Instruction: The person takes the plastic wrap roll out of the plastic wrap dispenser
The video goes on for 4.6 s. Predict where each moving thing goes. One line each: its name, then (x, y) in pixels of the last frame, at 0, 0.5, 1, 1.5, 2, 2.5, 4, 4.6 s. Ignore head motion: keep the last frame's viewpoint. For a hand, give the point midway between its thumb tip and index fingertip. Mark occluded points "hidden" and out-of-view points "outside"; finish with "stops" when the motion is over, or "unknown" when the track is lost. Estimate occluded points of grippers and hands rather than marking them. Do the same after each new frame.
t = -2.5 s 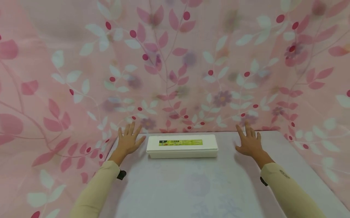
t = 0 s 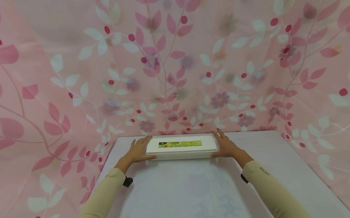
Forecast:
white dispenser lid with yellow-green label: (182, 144) (181, 144) (182, 144) (181, 144) (181, 144) (182, 142) (181, 150) (182, 157)
left hand: (152, 147) (152, 147) (153, 146) (153, 147) (154, 147) (155, 145) (151, 153) (151, 162)
right hand: (210, 144) (207, 144) (206, 144) (206, 145) (206, 145) (207, 143) (210, 153) (211, 159)

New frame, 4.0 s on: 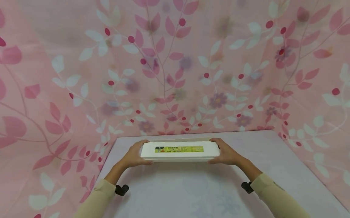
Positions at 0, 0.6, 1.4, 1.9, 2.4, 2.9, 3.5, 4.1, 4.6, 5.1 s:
white dispenser lid with yellow-green label: (180, 150) (181, 157) (181, 167) (181, 169) stops
left hand: (150, 153) (150, 161) (149, 172) (150, 173) (149, 175) stops
right hand: (208, 152) (209, 158) (209, 168) (209, 171) stops

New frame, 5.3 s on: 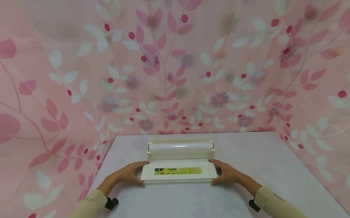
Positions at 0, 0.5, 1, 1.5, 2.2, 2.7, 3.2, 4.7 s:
right hand: (209, 172) (209, 172) (208, 171) (209, 171) (209, 171) (209, 171) (209, 171) (226, 154)

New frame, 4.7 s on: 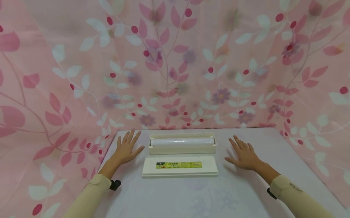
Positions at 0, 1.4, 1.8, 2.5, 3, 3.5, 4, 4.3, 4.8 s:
left hand: (140, 140) (153, 140) (154, 140) stops
right hand: (227, 150) (220, 138) (213, 136) (198, 140) (197, 140) (194, 141) stops

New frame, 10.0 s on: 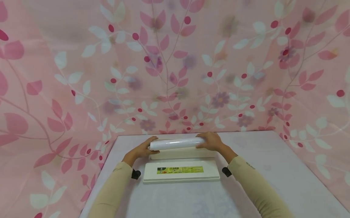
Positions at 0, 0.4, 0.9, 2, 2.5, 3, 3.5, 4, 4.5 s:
plastic wrap roll: (182, 143) (181, 142) (181, 140) (189, 136) (196, 132) (204, 130) (215, 131) (224, 136) (227, 145)
right hand: (195, 143) (194, 142) (194, 141) (203, 139) (209, 139) (217, 139) (228, 141) (237, 147) (240, 157)

